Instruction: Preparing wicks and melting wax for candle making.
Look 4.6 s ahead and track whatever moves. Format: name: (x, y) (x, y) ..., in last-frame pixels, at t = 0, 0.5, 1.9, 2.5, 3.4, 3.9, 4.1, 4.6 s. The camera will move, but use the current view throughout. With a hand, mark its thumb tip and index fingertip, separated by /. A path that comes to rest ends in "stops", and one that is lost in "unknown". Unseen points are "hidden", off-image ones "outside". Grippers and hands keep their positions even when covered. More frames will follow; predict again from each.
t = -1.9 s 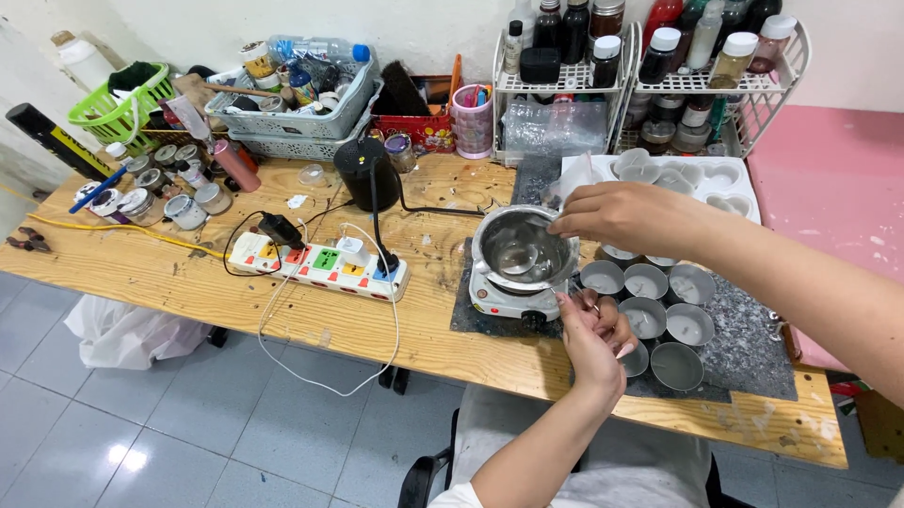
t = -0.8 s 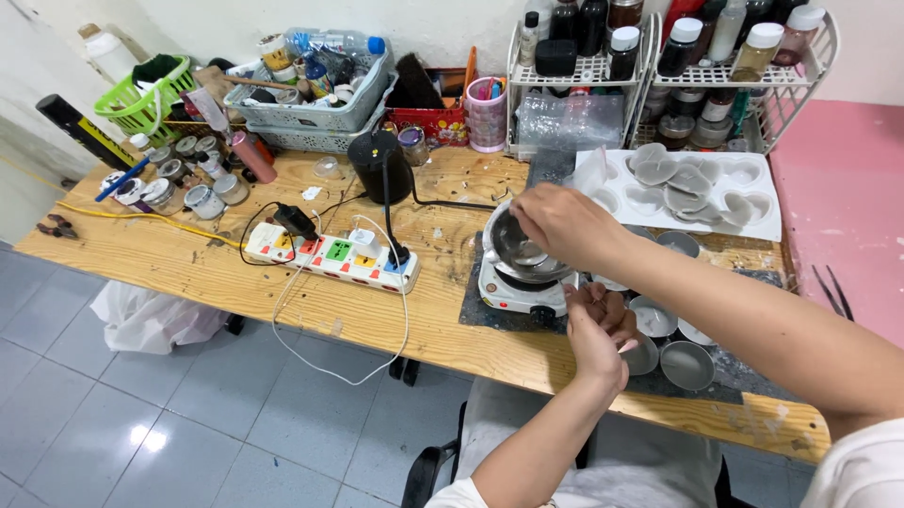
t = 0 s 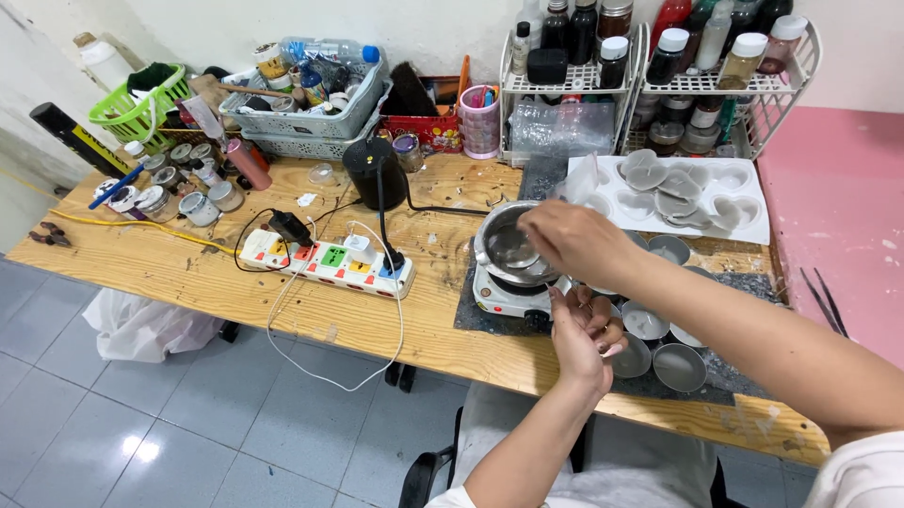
metal spoon: (525, 240) hidden (548, 242) (558, 237) (553, 232) (551, 233) (545, 215) (546, 238)
left hand: (550, 286)/(590, 300) (552, 283)/(592, 302) (530, 293)/(562, 317) (534, 296)/(566, 316) (534, 299)/(567, 318) (532, 298)/(566, 316) stops
right hand: (526, 241)/(527, 229) (530, 235)/(529, 221) (577, 221)/(571, 219) (580, 208)/(571, 217) (579, 218)/(575, 214) (590, 198)/(579, 208) (592, 196)/(583, 197) (582, 242)/(571, 231)

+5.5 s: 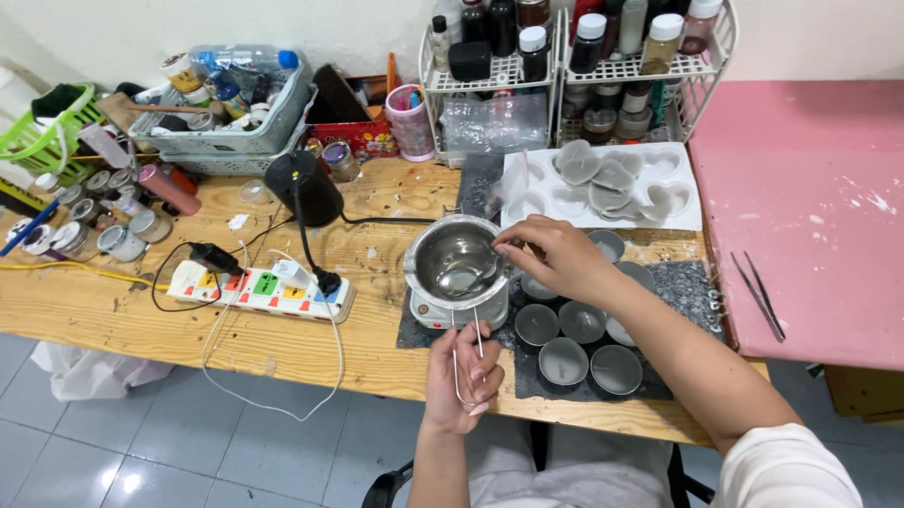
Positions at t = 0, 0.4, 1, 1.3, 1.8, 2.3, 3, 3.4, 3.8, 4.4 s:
gray wax piece: (672, 199) (671, 198) (669, 196) (668, 196) (698, 180) (659, 199) (645, 225) (631, 219) (665, 171) (532, 218)
gray wax piece: (657, 202) (658, 201) (661, 200) (662, 199) (682, 193) (639, 229) (621, 249) (609, 236) (612, 264) (605, 252)
left hand: (453, 326)/(484, 337) (431, 352)/(504, 333) (588, 330)/(610, 332) (599, 337)/(615, 340) (631, 324)/(635, 313) (659, 262)/(624, 217) (639, 270)/(631, 264) (617, 255)/(621, 250) (639, 260)/(633, 254) (627, 275)/(630, 250)
right hand: (503, 254)/(499, 243) (634, 160)/(637, 146) (644, 223)/(643, 204) (666, 192)/(663, 185) (712, 169)/(704, 157) (663, 178)/(655, 166) (622, 238)/(624, 230) (634, 247)/(608, 220) (642, 176)/(642, 188) (552, 217)/(559, 196)

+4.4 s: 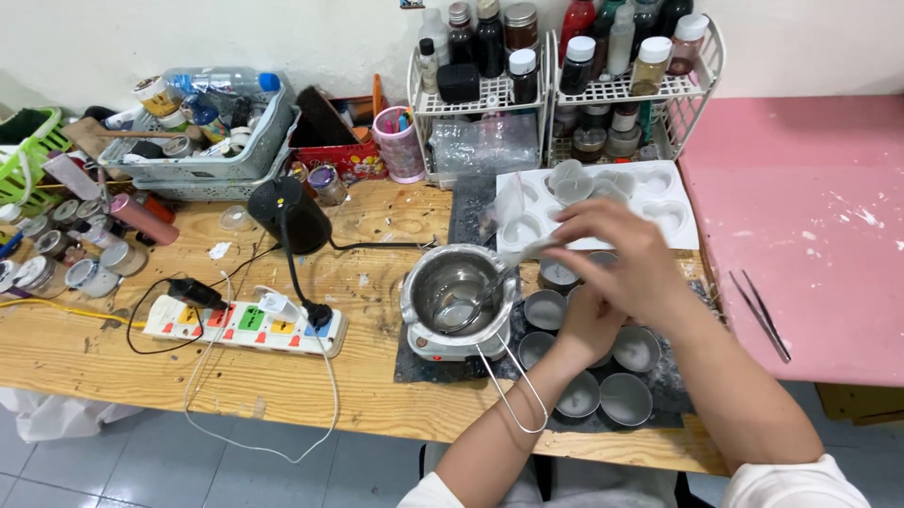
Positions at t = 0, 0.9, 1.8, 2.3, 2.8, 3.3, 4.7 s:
metal spoon: (486, 298) (486, 298) (486, 298) (486, 298) (486, 298) (486, 298) (457, 326)
gray wax piece: (533, 251) (454, 311) stops
gray wax piece: (607, 283) (596, 264) (600, 260) (604, 258) (578, 261) (493, 286) hidden
left hand: (627, 300)/(629, 274) (593, 260)/(593, 245) (579, 255)/(591, 253) (580, 259)/(588, 252) (570, 256)/(571, 240) (511, 358)/(531, 342) (370, 282)/(378, 231)
right hand: (554, 251)/(561, 229) (610, 247)/(604, 217) (606, 273)/(593, 243) (600, 263)/(589, 244) (592, 255)/(577, 240) (512, 306)/(503, 284) (471, 354)/(457, 323)

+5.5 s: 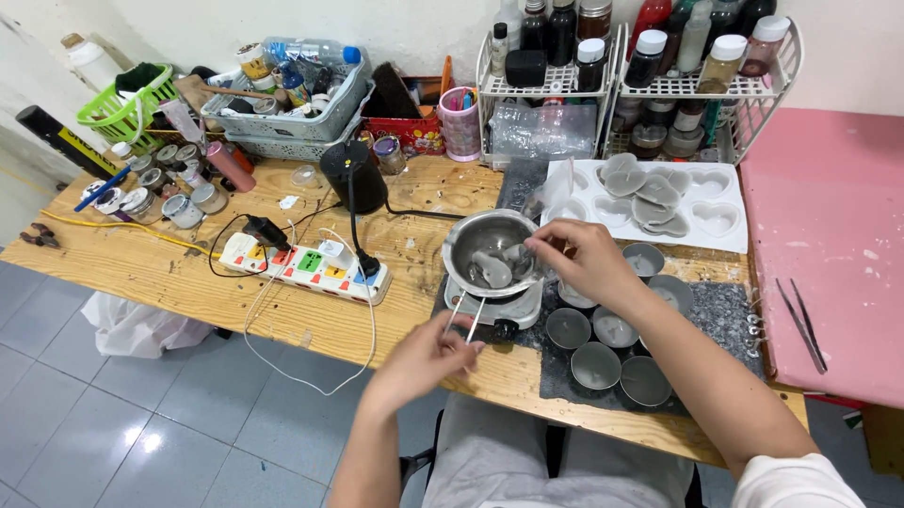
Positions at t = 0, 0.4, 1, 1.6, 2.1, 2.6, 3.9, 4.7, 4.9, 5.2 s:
metal spoon: (523, 255) (511, 240) (512, 262) (503, 260) (506, 261) (505, 260) (502, 266) (496, 256) (495, 254) (507, 267)
left hand: (480, 352)/(469, 335) (533, 354)/(544, 336) (526, 335)/(543, 352) (528, 328)/(547, 340) (526, 326)/(541, 345) (529, 327)/(543, 348) (531, 326)/(546, 346) (529, 328)/(545, 345) (527, 327)/(543, 347) (501, 324)/(537, 344)
right hand: (530, 253)/(530, 249) (542, 255)/(534, 239) (525, 270)/(524, 258) (529, 282)/(517, 265) (525, 280)/(517, 268) (529, 272)/(518, 258) (521, 280)/(514, 266) (495, 284)/(485, 274) (507, 266)/(499, 256) (513, 271)/(505, 261)

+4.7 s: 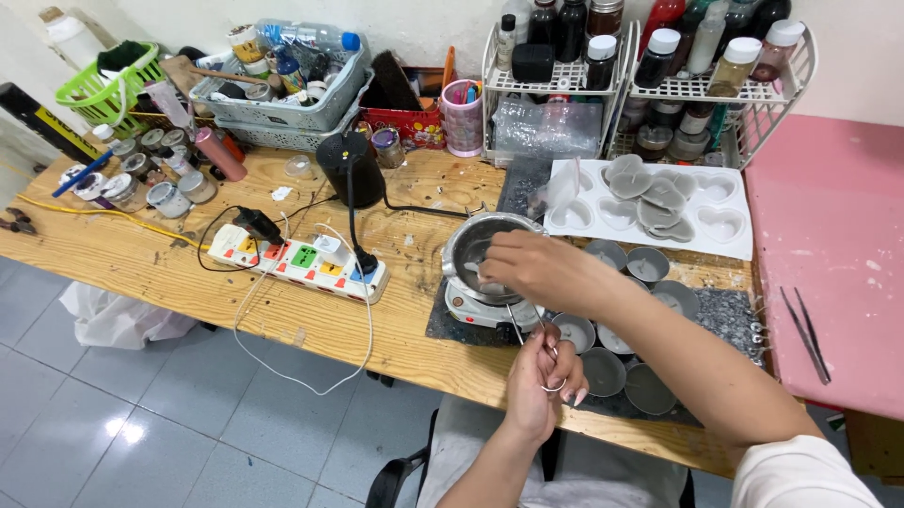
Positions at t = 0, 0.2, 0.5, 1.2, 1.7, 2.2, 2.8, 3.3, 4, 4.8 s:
metal spoon: (499, 254) (496, 252) (508, 266) (505, 270) (496, 267) (497, 267) (501, 260) (506, 280) (503, 272) (489, 252)
left hand: (535, 330)/(551, 348) (533, 328)/(550, 350) (506, 325)/(544, 346) (512, 330)/(543, 354) (511, 327)/(540, 350) (511, 327)/(541, 349) (511, 326)/(540, 349) (513, 328)/(539, 350) (504, 328)/(553, 344) (480, 319)/(513, 345)
right hand: (503, 285)/(493, 274) (515, 266)/(507, 256) (522, 272)/(514, 261) (528, 281)/(519, 270) (519, 284)/(509, 269) (525, 290)/(504, 274) (526, 287)/(512, 271) (527, 281)/(516, 268) (512, 262)/(517, 253) (501, 237)/(499, 228)

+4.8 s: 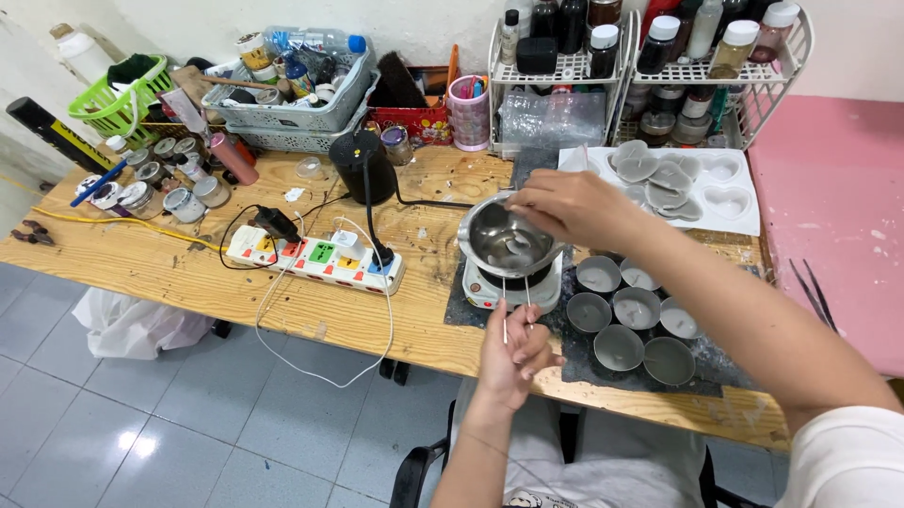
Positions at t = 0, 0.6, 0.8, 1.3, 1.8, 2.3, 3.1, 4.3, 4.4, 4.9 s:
metal spoon: (507, 230) (535, 244) (537, 235) (510, 231) (501, 249) (540, 245) (550, 252) (545, 242) (548, 230) (561, 246)
left hand: (498, 299)/(532, 321) (491, 295)/(522, 319) (478, 292)/(506, 311) (418, 238)/(442, 226) (418, 235)/(447, 229) (486, 312)/(494, 306) (571, 331)/(571, 318) stops
right hand: (518, 215)/(515, 207) (569, 243)/(542, 231) (550, 229)/(548, 220) (521, 220)/(527, 212) (532, 246)/(512, 241) (561, 232)/(558, 224) (578, 226)/(576, 221) (567, 239)/(566, 231) (567, 234)/(566, 228) (583, 213)/(578, 221)

